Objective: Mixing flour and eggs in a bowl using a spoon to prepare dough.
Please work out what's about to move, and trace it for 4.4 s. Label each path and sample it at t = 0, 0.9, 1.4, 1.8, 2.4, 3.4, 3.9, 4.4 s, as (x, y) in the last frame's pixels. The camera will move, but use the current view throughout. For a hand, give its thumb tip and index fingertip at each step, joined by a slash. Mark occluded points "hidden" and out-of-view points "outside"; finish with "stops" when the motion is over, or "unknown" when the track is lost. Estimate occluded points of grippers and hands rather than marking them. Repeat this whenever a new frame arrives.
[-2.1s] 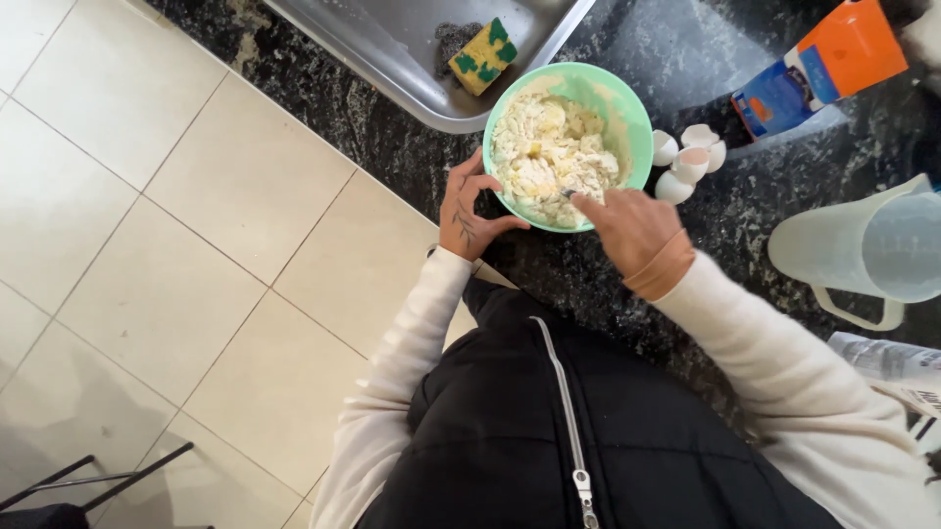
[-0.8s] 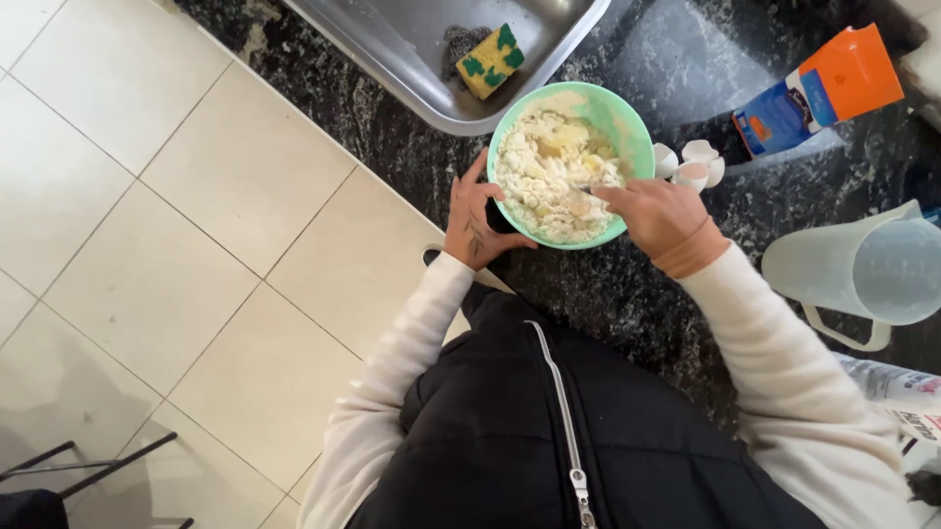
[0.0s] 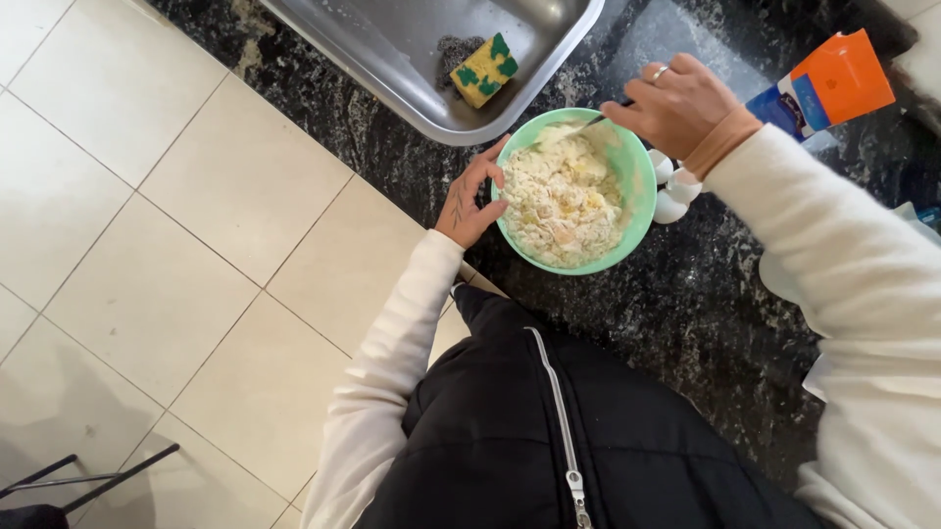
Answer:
black-handled metal spoon: (585, 125) (602, 140) (628, 173) (631, 216) (582, 228) (593, 170) (617, 180) (613, 209)
left hand: (504, 205)/(492, 187) (523, 224)/(509, 180) (519, 254)/(494, 190) (527, 254)/(497, 194) (535, 254)/(499, 195) (532, 256)/(499, 204) (535, 259)/(501, 205) (530, 252)/(517, 228)
right hand: (633, 109)/(603, 106) (637, 134)/(640, 128) (677, 197)/(663, 172) (647, 235)/(641, 216) (602, 250)/(586, 223) (619, 184)/(603, 174) (663, 192)/(634, 188) (618, 214)/(628, 221)

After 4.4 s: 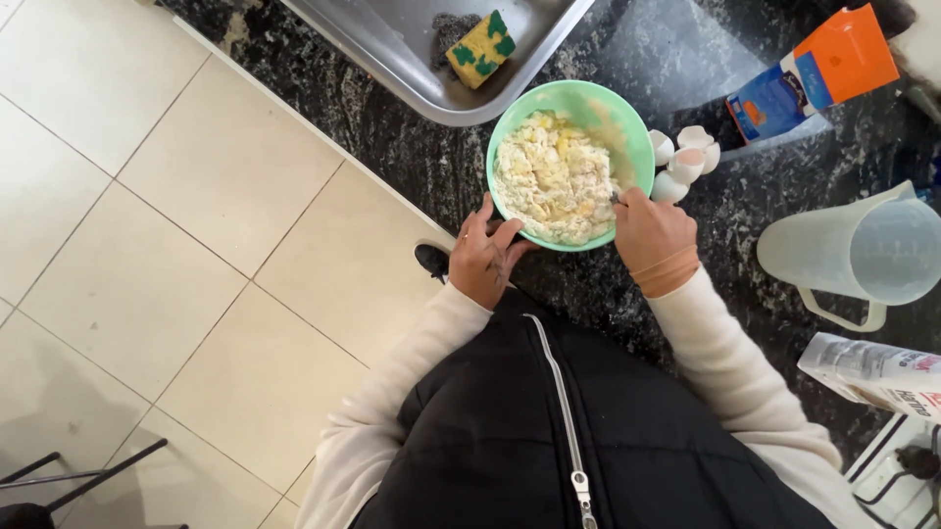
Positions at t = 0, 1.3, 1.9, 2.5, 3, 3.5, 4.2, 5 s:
black-handled metal spoon: (615, 197) (591, 218) (594, 220) (627, 183) (639, 178) (583, 183) (607, 190) (611, 187)
left hand: (530, 242)/(517, 219) (535, 246)/(506, 202) (549, 252)/(507, 221) (503, 226)/(483, 176) (518, 238)/(490, 196) (524, 242)/(494, 207) (542, 249)/(506, 220) (513, 223)/(474, 153)
right hand: (620, 201)/(630, 208) (628, 241)/(623, 223) (617, 236)/(621, 230) (644, 208)/(642, 195) (651, 190)/(651, 184) (591, 202)/(598, 202) (625, 218)/(623, 201) (622, 198)/(627, 195)

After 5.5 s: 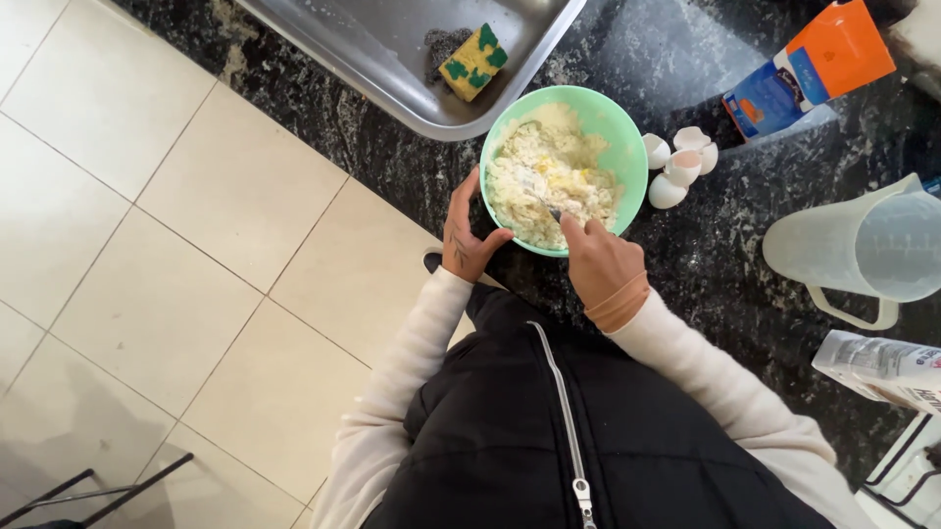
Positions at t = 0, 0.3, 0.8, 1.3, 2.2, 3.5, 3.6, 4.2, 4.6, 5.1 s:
mint green mixing bowl: (563, 170) (563, 172) (571, 179) (570, 182) (576, 199) (577, 210) (577, 209) (576, 194) stops
black-handled metal spoon: (554, 213) (581, 206) (582, 220) (589, 187) (602, 160) (620, 168) (610, 158) (627, 221) (608, 217) (581, 236)
left hand: (518, 236)/(473, 169) (506, 222)/(478, 166) (502, 212)/(484, 165) (494, 202)/(485, 164) (497, 199)/(496, 162) (500, 191)/(508, 159) (498, 192)/(509, 157) (497, 190)/(501, 141) stops
right hand: (579, 236)/(570, 219) (618, 219)/(607, 209) (621, 235)/(604, 222) (610, 205)/(614, 195) (659, 154)/(631, 151) (668, 174)/(657, 155) (660, 164)/(646, 144) (638, 231)/(643, 223) (618, 234)/(618, 218) (594, 265)/(590, 237)

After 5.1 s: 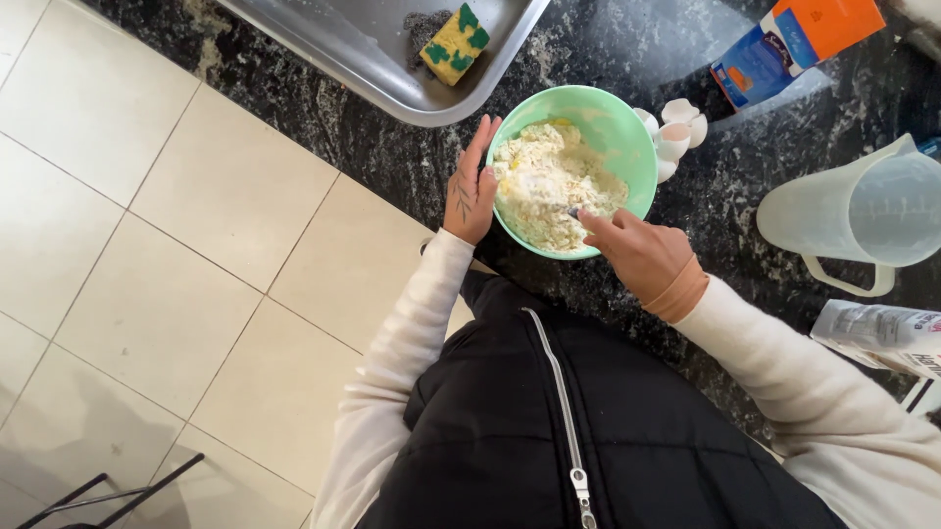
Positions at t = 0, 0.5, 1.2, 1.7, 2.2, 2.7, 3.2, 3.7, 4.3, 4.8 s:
black-handled metal spoon: (573, 213) (603, 187) (569, 180) (606, 183) (597, 234) (586, 206) (620, 166) (615, 181) (585, 210) (583, 216)
left hand: (491, 168)/(484, 117) (488, 171)/(493, 124) (487, 171)/(489, 124) (487, 185)/(498, 137) (490, 180)/(499, 137) (493, 186)/(487, 130) stops
right hand: (588, 242)/(583, 214) (632, 211)/(610, 193) (604, 199)/(595, 183) (636, 203)/(634, 182) (644, 240)/(612, 223) (615, 216)/(601, 203) (650, 179)/(651, 156) (635, 215)/(631, 185) (611, 240)/(605, 216) (611, 233)/(597, 215)

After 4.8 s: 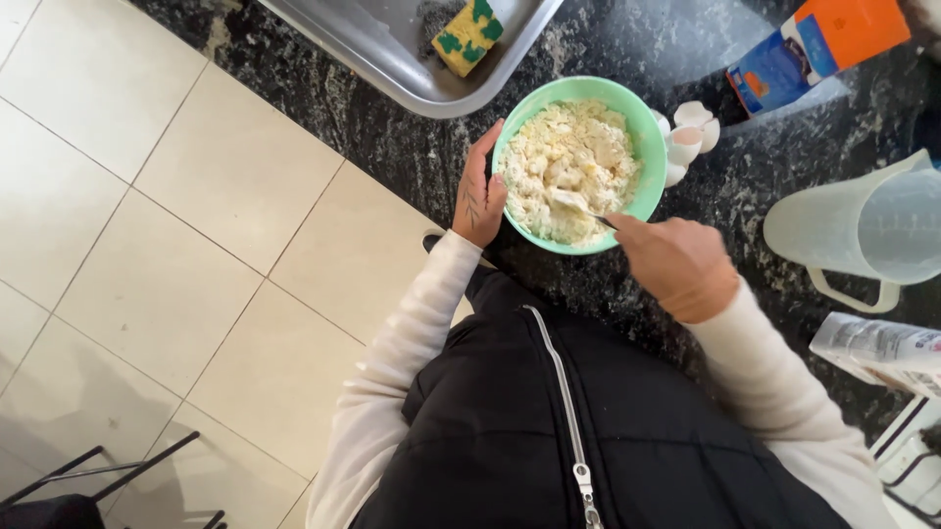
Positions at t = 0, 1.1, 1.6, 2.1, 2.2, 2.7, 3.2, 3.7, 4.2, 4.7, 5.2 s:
mint green mixing bowl: (579, 165) (583, 173) (584, 181) (581, 192) (580, 198) (573, 200) (571, 199) (569, 201) (568, 198) stops
black-handled metal spoon: (595, 216) (601, 165) (588, 110) (543, 159) (559, 178) (635, 166) (543, 145) (597, 149) (619, 199) (586, 213) (595, 217)
left hand: (502, 175)/(496, 126) (501, 171)/(501, 126) (511, 212)/(496, 166) (502, 168)/(510, 133) (504, 163)/(514, 131) (525, 127)/(523, 106) (493, 181)/(492, 148) (490, 173)/(494, 144) stops
right hand: (623, 235)/(610, 216) (640, 179)/(633, 161) (599, 98)/(634, 100) (579, 160)/(580, 154) (600, 174)/(590, 170) (686, 173)/(691, 172) (579, 132)/(538, 131) (632, 161)/(594, 149) (636, 211)/(622, 194) (605, 232)/(589, 209) (616, 225)/(602, 211)

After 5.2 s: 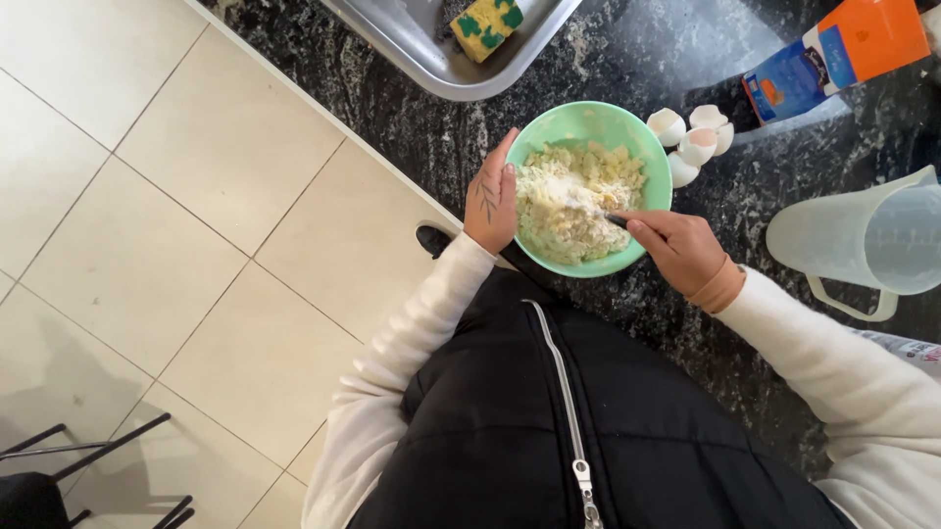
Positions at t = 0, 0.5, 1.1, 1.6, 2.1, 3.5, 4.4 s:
mint green mixing bowl: (587, 188) (590, 189) (589, 184) (587, 187) (585, 183) (595, 161) (598, 165)
black-handled metal spoon: (609, 216) (604, 220) (601, 196) (625, 181) (603, 216) (580, 155) (590, 197)
left hand: (509, 166)/(514, 131) (511, 166)/(517, 133) (508, 164)/(513, 130) (507, 166)/(514, 132) (506, 163)/(510, 129) (544, 212)/(545, 184) (519, 195)/(506, 144)
right hand: (629, 225)/(616, 210) (623, 232)/(620, 216) (608, 210)/(630, 217) (649, 215)/(639, 179) (647, 239)/(621, 209) (603, 183)/(601, 176) (619, 221)/(609, 212)

